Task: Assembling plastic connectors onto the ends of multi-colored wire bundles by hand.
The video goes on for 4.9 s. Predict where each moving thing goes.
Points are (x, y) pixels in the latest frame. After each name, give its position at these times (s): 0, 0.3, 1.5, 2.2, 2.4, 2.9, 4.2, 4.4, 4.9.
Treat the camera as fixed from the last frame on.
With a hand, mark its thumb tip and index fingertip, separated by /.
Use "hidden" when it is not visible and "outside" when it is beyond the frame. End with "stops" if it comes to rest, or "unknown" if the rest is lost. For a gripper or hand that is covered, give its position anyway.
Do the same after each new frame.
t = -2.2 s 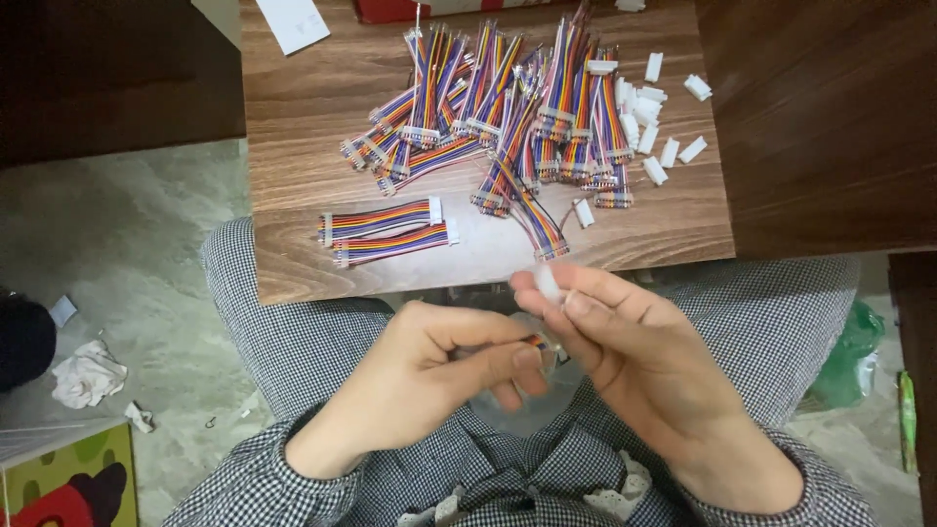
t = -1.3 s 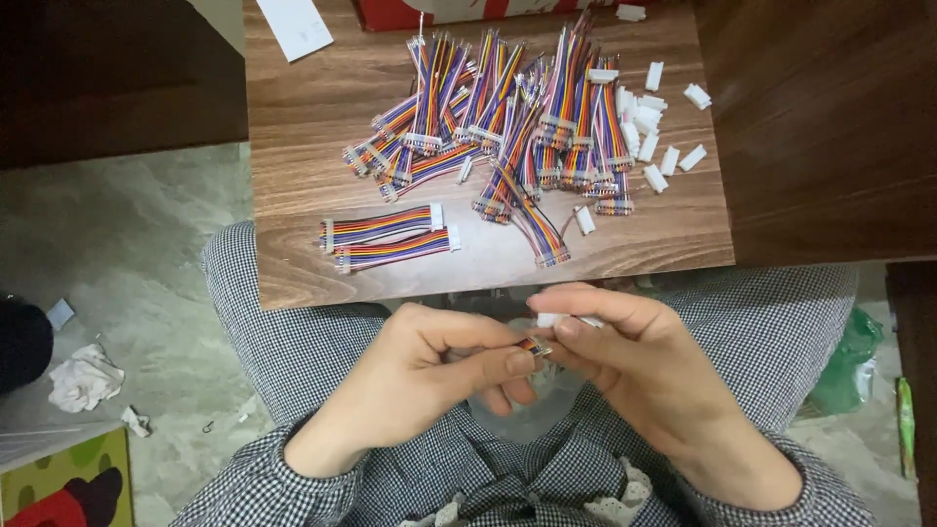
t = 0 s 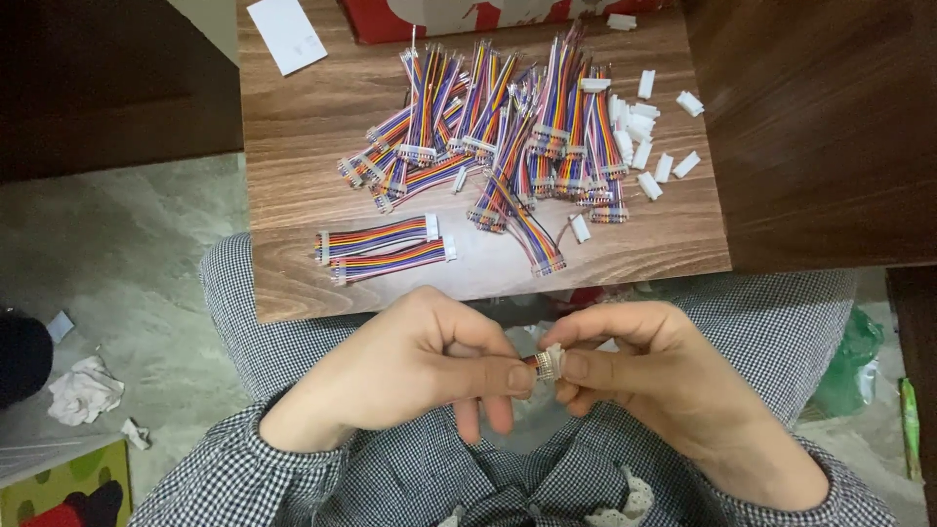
multicolored wire bundle: (527, 366) (525, 364) (527, 349) (520, 337) (530, 340) (516, 335) (403, 268) stops
white plastic connector: (555, 362) (551, 358) (553, 345) (552, 338) (562, 319) (549, 333) (456, 262) stops
multicolored wire bundle: (429, 105) (429, 105) (429, 105) (429, 105) (429, 105) (429, 105) (429, 105) (429, 105) (420, 35)
left hand: (523, 382)/(519, 407) (522, 377)/(519, 405) (526, 366)/(518, 388) (527, 355)/(516, 383) (533, 369)/(519, 377) (504, 351)/(495, 366) (397, 133)/(383, 149) (454, 154)/(401, 140) (404, 87)/(367, 12)
right hand: (571, 362)/(548, 340) (568, 361)/(548, 335) (571, 346)/(548, 332) (555, 354)/(544, 333) (568, 333)/(556, 310) (548, 353)/(537, 332) (561, 302)/(534, 292) (553, 300)/(523, 293) (558, 280)/(513, 270)

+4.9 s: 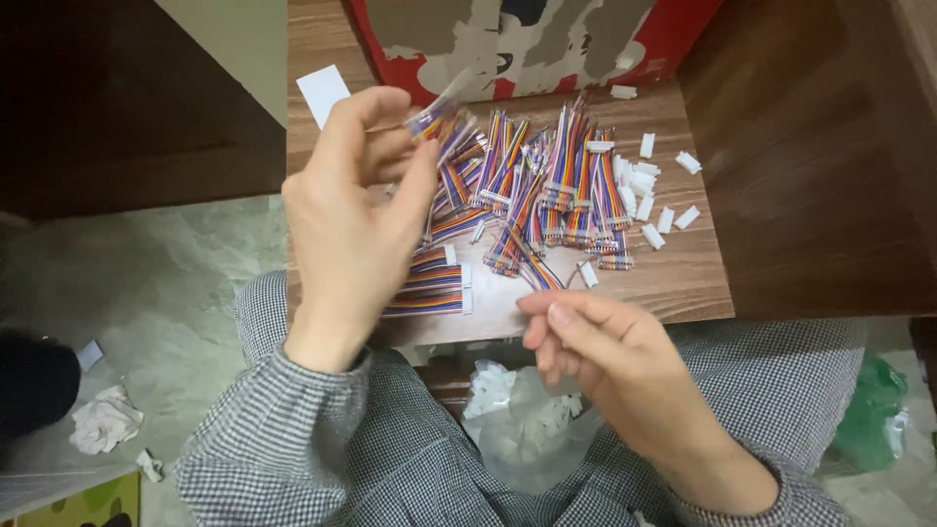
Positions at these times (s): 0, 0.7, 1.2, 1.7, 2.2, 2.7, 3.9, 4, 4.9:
multicolored wire bundle: (444, 117) (546, 242) (535, 250) (530, 303) (550, 392) (536, 318) (554, 387) (549, 388) (543, 380)
white plastic connector: hidden (605, 334) (620, 333) (610, 327) (600, 322) (588, 315) (568, 377) stops
left hand: (429, 154)/(403, 100) (489, 207)/(490, 170) (570, 303)/(598, 283) (508, 261)/(552, 256) (580, 363)/(600, 374) (532, 332)/(555, 334) (546, 403)/(572, 406) (545, 407)/(550, 425) (539, 395)/(533, 422)
right hand: (559, 315)/(519, 306) (589, 288)/(566, 315) (577, 318)/(570, 336) (559, 372)/(551, 368) (610, 323)/(566, 321) (608, 333)/(552, 267) (581, 390)/(565, 367) (588, 375)/(572, 369) (584, 380)/(565, 363)

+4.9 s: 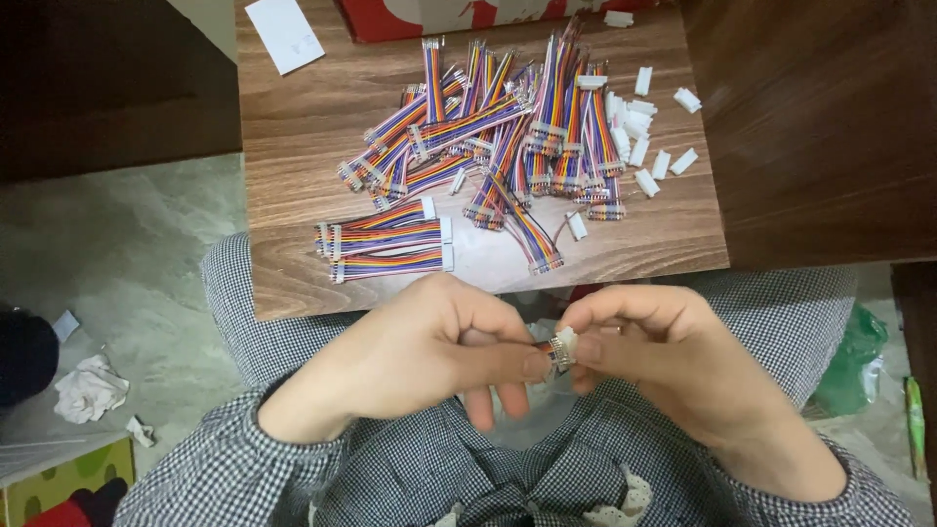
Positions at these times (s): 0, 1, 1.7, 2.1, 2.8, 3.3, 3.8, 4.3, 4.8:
multicolored wire bundle: (539, 351) (523, 341) (525, 336) (528, 340) (518, 334) (507, 331) (506, 325) (511, 326) (517, 318)
white plastic connector: (565, 344) (549, 339) (549, 331) (556, 334) (555, 324) (543, 326) (555, 322) (553, 319) (550, 312)
left hand: (535, 368)/(528, 396) (525, 356)/(511, 392) (529, 351)/(521, 373) (511, 326)/(513, 346) (512, 348)/(514, 378) (503, 345)/(495, 365) (520, 343)/(501, 355) (526, 339)/(501, 367) (522, 333)/(508, 360)
right hand: (583, 348)/(562, 330) (556, 353)/(540, 335) (556, 348)/(540, 330) (566, 345)/(547, 322) (560, 340)/(546, 321) (546, 349)/(534, 325) (561, 330)/(545, 315) (559, 328)/(542, 309) (555, 329)/(539, 309)

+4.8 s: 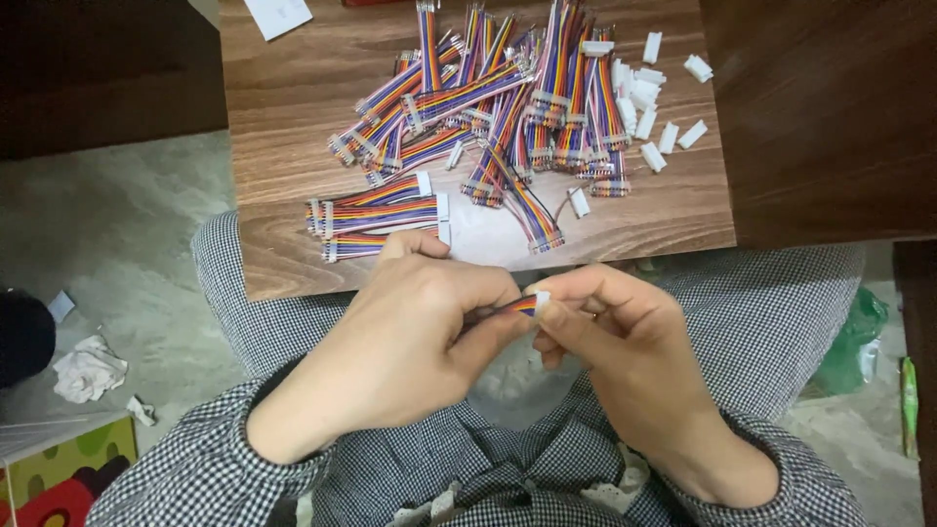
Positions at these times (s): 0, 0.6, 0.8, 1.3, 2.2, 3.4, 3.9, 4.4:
multicolored wire bundle: (505, 309) (519, 315) (513, 289) (384, 173) (361, 215) stops
white plastic connector: (542, 302) (538, 313) (534, 296) (422, 163) (415, 185) stops
multicolored wire bundle: (463, 97) (463, 97) (463, 97) (463, 97) (454, 82) (600, 138) (550, 202) (554, 290)
bunch of white plastic connectors: (638, 95) (638, 95) (638, 95) (649, 93) (665, 90) hidden hidden hidden
left hand: (513, 323)/(499, 351) (502, 313)/(490, 347) (492, 319)/(510, 319) (405, 196)/(398, 171) (419, 110)/(406, 113) (543, 218)/(568, 161) (526, 235)/(570, 235) (524, 275)/(552, 261)
right hand: (548, 319)/(532, 298) (542, 330)/(531, 317) (559, 305)/(544, 285) (616, 72)/(624, 23) (641, 52)/(646, 54) (568, 202)/(560, 244) (564, 269)/(532, 291) (561, 304)/(547, 342)

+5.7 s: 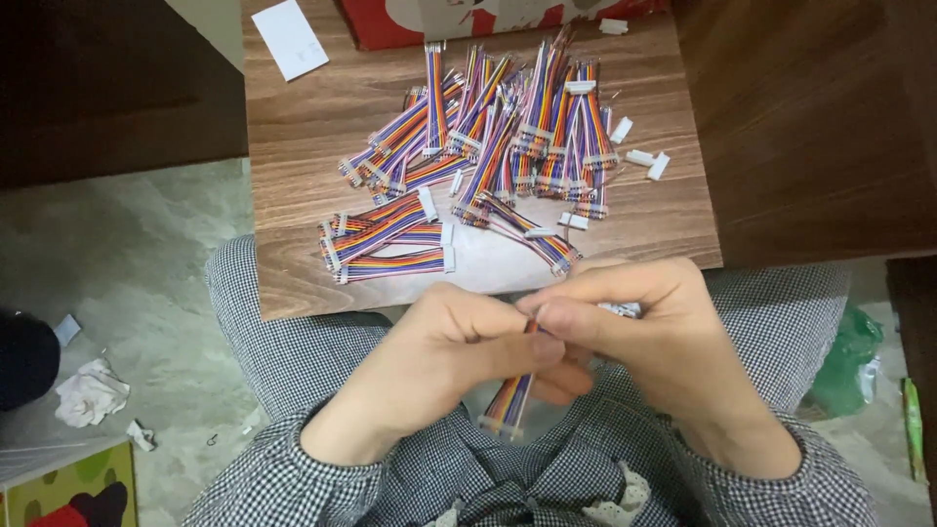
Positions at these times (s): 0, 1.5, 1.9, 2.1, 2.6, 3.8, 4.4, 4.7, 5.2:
multicolored wire bundle: (518, 378) (543, 351) (530, 352) (528, 355) (530, 356) (526, 353) (525, 346) (516, 329) (521, 324)
white plastic connector: hidden (546, 336) (556, 346) (554, 349) (556, 348) (555, 348) (553, 346) (544, 329) (547, 316)
bunch of white plastic connectors: (621, 310) hidden (603, 335) (603, 337) (606, 333) (606, 335) (615, 338) (604, 336) (603, 328)
left hand: (551, 348)/(573, 371) (534, 369)/(553, 371) (524, 365)/(522, 393) (526, 370)/(520, 399) (529, 371)/(526, 398) (524, 365)/(515, 396) (528, 359)/(510, 391) (525, 349)/(510, 389) (519, 339)/(510, 380)
right hand: (549, 317)/(533, 299) (569, 353)/(534, 328) (575, 352)/(548, 334) (569, 352)/(548, 339) (574, 347)/(549, 334) (566, 352)/(550, 334) (565, 355)/(553, 334) (551, 344)/(542, 327) (555, 331)/(543, 311)

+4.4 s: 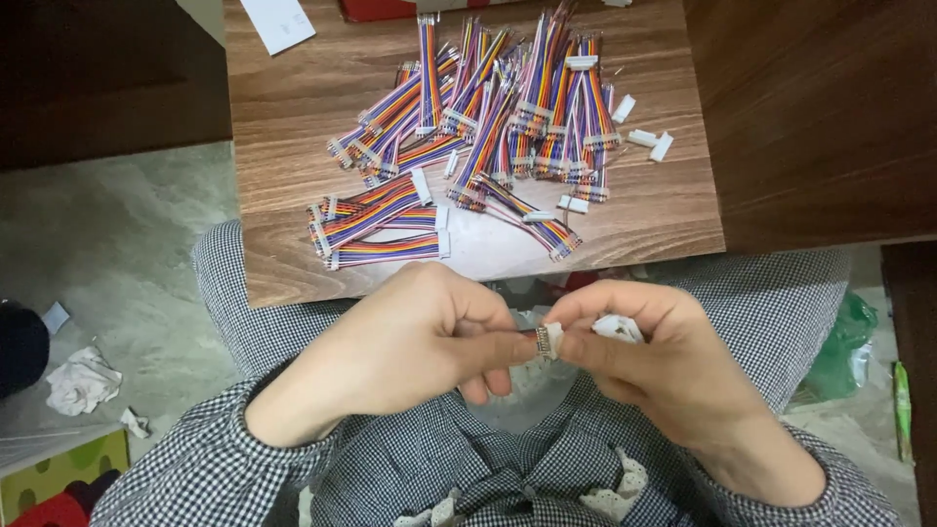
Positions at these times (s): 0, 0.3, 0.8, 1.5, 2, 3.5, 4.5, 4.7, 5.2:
multicolored wire bundle: (524, 340) (515, 322) (520, 316) (516, 315) (530, 299) (491, 285) (381, 200) stops
white plastic connector: (553, 338) (544, 321) (547, 307) (544, 310) (558, 296) (524, 282) (440, 190) stops
bunch of white plastic connectors: (616, 329) (605, 327) (604, 319) (603, 316) (613, 304) (595, 289) (666, 326) (623, 319) (607, 344)
multicolored wire bundle with splayed wires: (530, 220) (530, 220) (530, 220) (530, 220) (530, 220) (530, 220) (529, 227) (559, 229) (549, 237)
left hand: (527, 352)/(509, 385) (524, 341)/(508, 382) (517, 331)/(509, 374) (507, 334)/(511, 347) (519, 323)/(509, 316) (504, 292)/(500, 292) (550, 295)/(567, 253) (575, 321)/(584, 292) (520, 283)/(519, 283)
right hand: (565, 347)/(552, 325) (550, 335)/(541, 318) (554, 322)/(543, 301) (553, 320)/(540, 304) (575, 299)/(560, 283) (542, 288)/(532, 275) (649, 279)/(607, 272) (601, 269)/(593, 304) (599, 291)/(548, 315)

